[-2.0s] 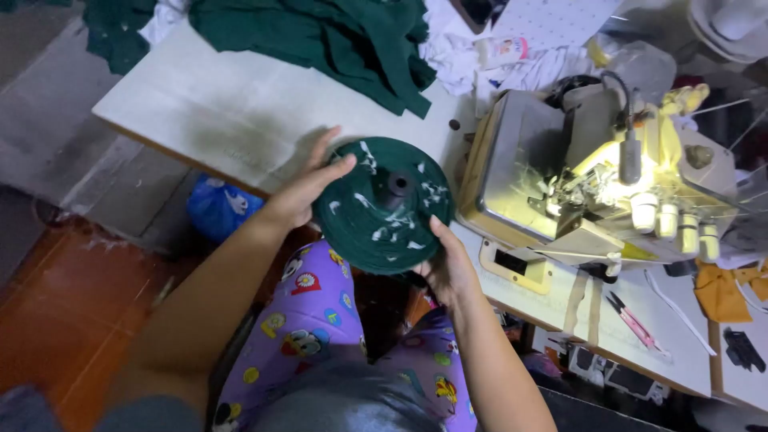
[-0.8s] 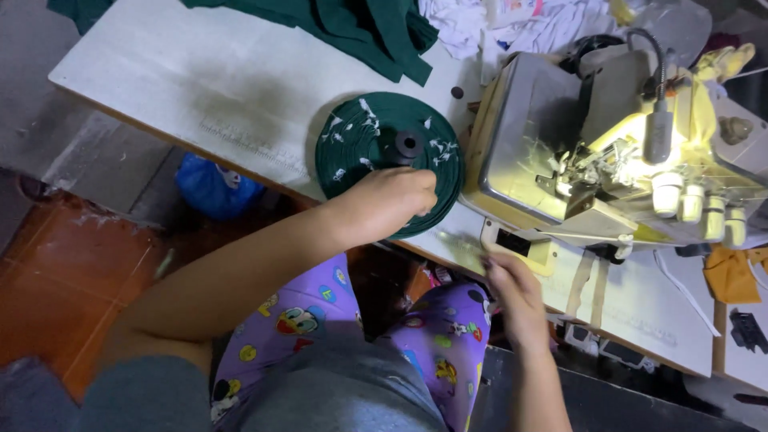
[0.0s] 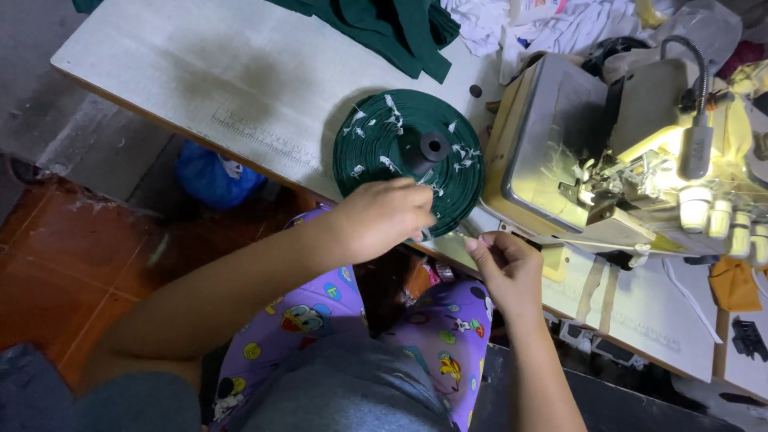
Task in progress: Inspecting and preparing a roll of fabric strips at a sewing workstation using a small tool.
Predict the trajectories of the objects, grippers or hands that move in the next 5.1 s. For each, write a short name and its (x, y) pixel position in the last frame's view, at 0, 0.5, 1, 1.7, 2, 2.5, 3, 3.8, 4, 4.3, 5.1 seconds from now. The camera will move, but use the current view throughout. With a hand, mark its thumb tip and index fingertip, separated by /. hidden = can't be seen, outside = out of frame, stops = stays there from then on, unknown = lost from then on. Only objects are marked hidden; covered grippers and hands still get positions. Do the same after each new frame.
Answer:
pink-handled thread snips: (474, 238) (446, 236) (464, 226) (463, 225) (468, 210) (456, 198) (433, 193) (443, 190) (437, 185) (447, 193) (430, 179)
left hand: (426, 244)/(418, 226) (432, 219)/(421, 218) (429, 197)/(421, 193) (429, 198)/(423, 193) (421, 175)/(420, 192) (414, 186)/(406, 181) (406, 164)/(397, 174) (401, 154)/(399, 160) (398, 153)/(398, 160) (409, 172)/(402, 176) (409, 163)/(398, 165)
right hand: (469, 241)/(476, 246) (427, 237)/(443, 236) (450, 229)/(474, 225) (465, 215)/(455, 221) (448, 213)/(473, 210) (450, 197)/(460, 205) (411, 191)/(435, 194) (419, 188)/(446, 188) (414, 181)/(437, 189) (434, 196)/(452, 199) (409, 177)/(433, 181)

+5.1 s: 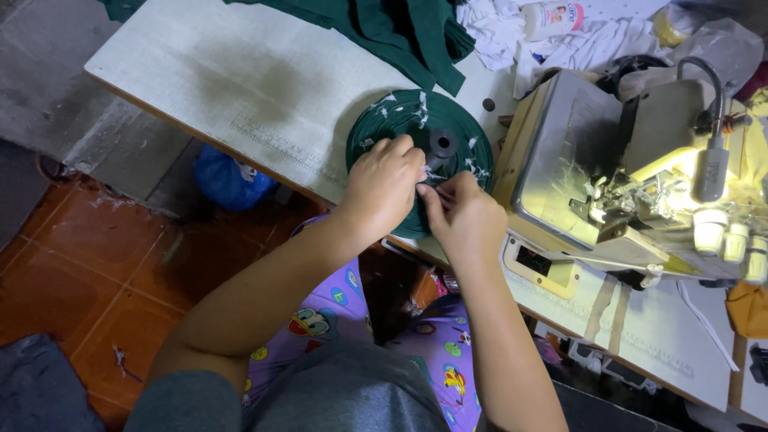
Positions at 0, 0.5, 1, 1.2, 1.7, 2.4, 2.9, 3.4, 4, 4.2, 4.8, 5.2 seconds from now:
pink-handled thread snips: (440, 193) (454, 223) (453, 195) (440, 188) (432, 183) (460, 226) (458, 216) (446, 208) (439, 189) (455, 211) (446, 225) (451, 226)
wad of white thread scraps: (425, 173) (406, 143) (421, 156) (418, 151) (416, 163) (427, 194) (417, 187) (412, 174) (415, 166) (401, 209) (432, 208) (399, 204)
left hand: (420, 175)/(410, 176) (405, 136)/(399, 138) (418, 149)/(413, 156) (413, 144)/(408, 144) (412, 151)/(409, 155) (428, 189)/(420, 193) (411, 195)/(408, 186) (412, 174)/(407, 173) (416, 163)/(409, 166) (400, 210)/(399, 206) (426, 197)/(422, 207) (401, 192)/(400, 192)
right hand: (421, 189)/(444, 194) (432, 221)/(458, 216) (433, 194)/(456, 192) (418, 186)/(442, 183) (414, 183)/(437, 178) (441, 225)/(462, 220) (442, 214)/(460, 213) (430, 209)/(450, 205) (423, 188)/(439, 192) (435, 211)/(457, 209) (426, 223)/(443, 220) (435, 225)/(455, 220)

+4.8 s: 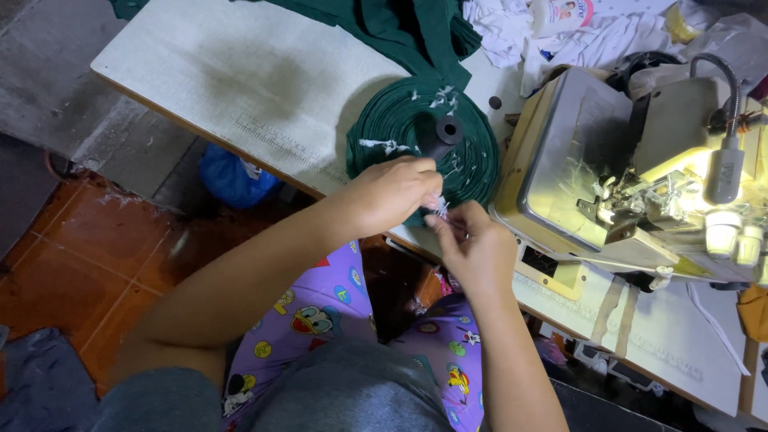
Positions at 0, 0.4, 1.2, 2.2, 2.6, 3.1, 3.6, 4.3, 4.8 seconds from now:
pink-handled thread snips: (451, 224) (457, 225) (446, 216) (448, 219) (460, 226) (455, 230) (437, 221) (436, 220) (450, 220)
wad of white thread scraps: (438, 206) (404, 203) (407, 191) (414, 190) (411, 212) (409, 190) (406, 187) (417, 202) (415, 186)
left hand: (432, 196)/(428, 206) (406, 191)/(405, 190) (404, 191)/(401, 191) (408, 186)/(415, 184) (405, 205)/(412, 206) (395, 181)/(417, 185) (401, 183)/(413, 187) (409, 193)/(417, 202) (413, 185)/(411, 185)

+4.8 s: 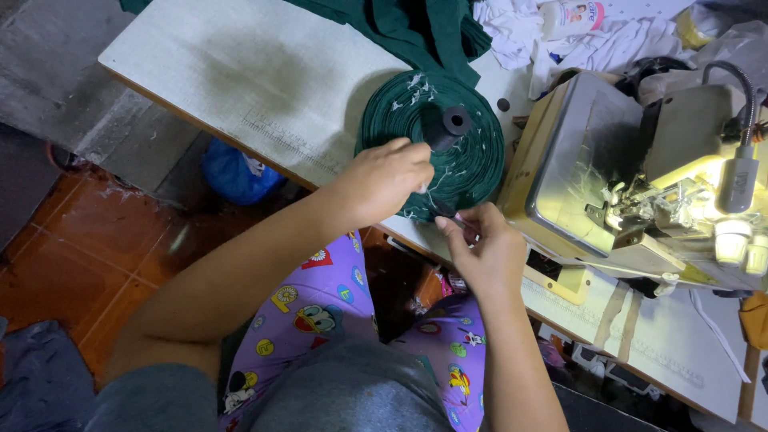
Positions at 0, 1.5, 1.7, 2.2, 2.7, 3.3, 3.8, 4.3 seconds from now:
pink-handled thread snips: (457, 222) (448, 182) (447, 180) (441, 190) (464, 179) (464, 172) (459, 170) (461, 204)
wad of white thread scraps: (422, 187) (423, 156) (427, 156) (424, 145) hidden hidden (430, 138) (415, 173)
left hand: (420, 186)/(419, 186) (429, 148)/(424, 148) (436, 141)/(422, 157) (430, 140)/(420, 146) (440, 141)/(430, 149) (445, 141)/(431, 143) (436, 141)/(434, 141) (417, 166)/(414, 165)
right hand: (440, 222)/(460, 218) (435, 186)/(458, 183) (430, 177)/(448, 179) (422, 185)/(439, 186) (458, 178)/(468, 184) (460, 180)/(474, 184) (445, 163)/(461, 172) (453, 202)/(467, 205)

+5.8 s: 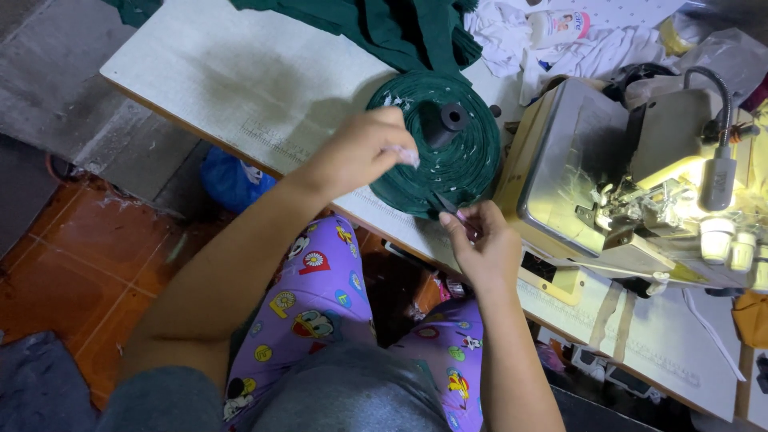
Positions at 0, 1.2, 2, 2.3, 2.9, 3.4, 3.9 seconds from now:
pink-handled thread snips: (457, 215) (469, 208) (450, 223) (435, 206) (447, 204) (419, 201) (445, 206)
wad of white thread scraps: (407, 156) (410, 190) (409, 185) (409, 176) (395, 181) (395, 179) (401, 184)
left hand: (404, 156)/(412, 159) (415, 190)/(408, 189) (408, 184)/(406, 181) (402, 180)/(400, 175) (387, 177)/(395, 176) (382, 171)/(397, 174) (396, 174)/(400, 181)
right hand: (442, 215)/(460, 216) (461, 209)/(465, 206) (437, 226)/(454, 220) (419, 210)/(437, 205) (434, 206)/(453, 202) (403, 205)/(421, 196) (430, 210)/(447, 203)

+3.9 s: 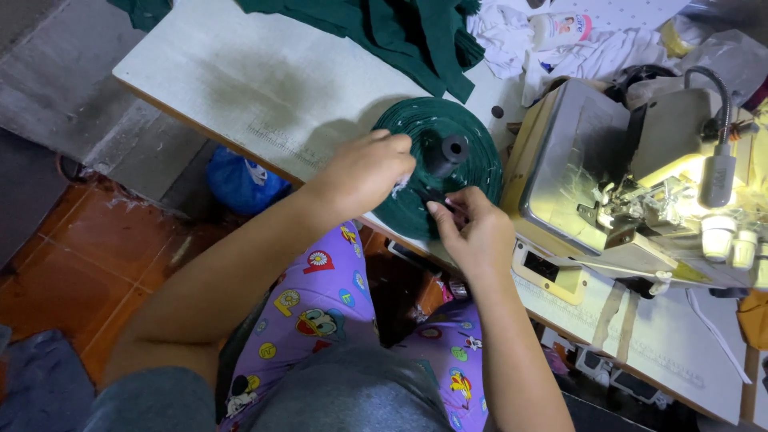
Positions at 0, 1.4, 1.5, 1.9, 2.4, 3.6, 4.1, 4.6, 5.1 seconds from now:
roll of dark green fabric strip: (434, 167) (434, 167) (434, 167) (434, 167) (434, 167) (434, 167) (434, 167) (442, 169) (434, 186)
pink-handled thread snips: (445, 204) (423, 199) (432, 204) (439, 219) (431, 214) (543, 293) (558, 323) (533, 305) (493, 222)
wad of white thread scraps: (402, 182) (401, 181) (399, 179) (404, 197) (408, 195) (348, 221) hidden hidden hidden
left hand: (397, 173)/(401, 179) (386, 173)/(402, 178) (385, 172)/(400, 176) (390, 188)/(408, 196) (393, 186)/(413, 193) (341, 193)/(357, 182) (453, 335)/(490, 344) (452, 169)/(478, 153) (378, 155)/(376, 128)
right hand: (430, 208)/(447, 202) (408, 202)/(421, 200) (416, 201)/(427, 200) (426, 225)/(443, 218) (418, 216)/(429, 216) (527, 291)/(537, 292) (541, 319)/(546, 322) (511, 297)/(508, 287) (440, 228)/(484, 172)

